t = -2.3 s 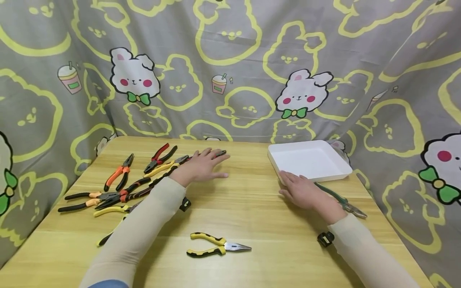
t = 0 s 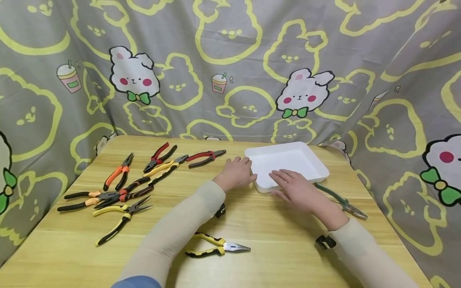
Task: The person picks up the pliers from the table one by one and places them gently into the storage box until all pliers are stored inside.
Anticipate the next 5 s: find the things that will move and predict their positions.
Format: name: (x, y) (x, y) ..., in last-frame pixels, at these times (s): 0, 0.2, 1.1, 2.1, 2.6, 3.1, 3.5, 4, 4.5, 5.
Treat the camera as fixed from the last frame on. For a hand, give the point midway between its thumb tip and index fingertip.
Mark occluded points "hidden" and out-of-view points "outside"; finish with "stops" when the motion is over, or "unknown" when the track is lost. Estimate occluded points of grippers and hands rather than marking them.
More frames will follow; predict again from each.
white rectangular plastic tray: (286, 166) (284, 166) (272, 168) (261, 173) (253, 177) (246, 182) (240, 186) (234, 192) (231, 196) (231, 197)
left hand: (255, 169) (253, 169) (242, 169) (225, 172) (216, 174) (209, 177) (201, 183) (194, 190) unknown
right hand: (273, 184) (279, 179) (302, 163) (297, 172) (291, 178) (287, 183) (281, 188) (276, 195) (275, 198) (274, 201)

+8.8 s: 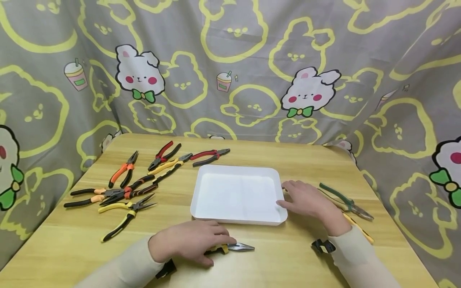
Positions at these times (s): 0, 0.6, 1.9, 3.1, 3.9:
yellow and black needle-nose pliers: (223, 246) (220, 246) (214, 208) (224, 181) (228, 179)
left hand: (224, 254) (221, 250) (215, 212) (225, 186) (229, 183)

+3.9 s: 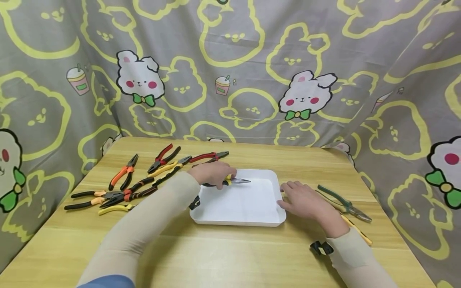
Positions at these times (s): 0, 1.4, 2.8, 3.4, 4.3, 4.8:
left hand: (228, 185) (228, 174) (200, 158) (203, 152) (208, 158) (208, 158)

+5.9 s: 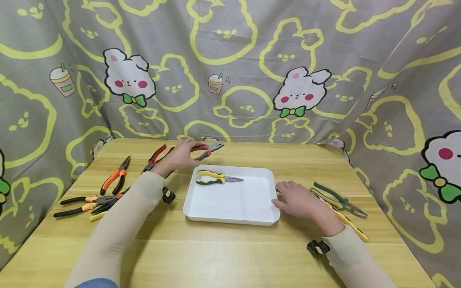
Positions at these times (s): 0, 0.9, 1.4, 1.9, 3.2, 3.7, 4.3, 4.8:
red and gray combination pliers: (204, 151) (213, 164) (221, 176) (222, 181) (220, 190) stops
left hand: (202, 153) (210, 166) (217, 177) (220, 183) (216, 190) (207, 184) (195, 176) (181, 176)

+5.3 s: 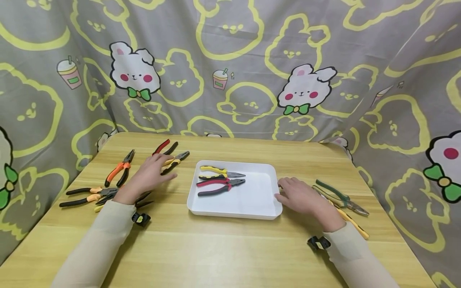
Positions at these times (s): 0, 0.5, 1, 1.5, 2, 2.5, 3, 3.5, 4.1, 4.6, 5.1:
yellow and black combination pliers: (170, 163) (170, 163) (170, 162) (169, 163) (169, 163) (172, 162) (180, 160) (189, 161) (203, 169) (214, 176) (224, 190)
left hand: (173, 166) (172, 161) (172, 162) (170, 166) (171, 165) (173, 163) (178, 163) (187, 165) (200, 174) (211, 180) (220, 195)

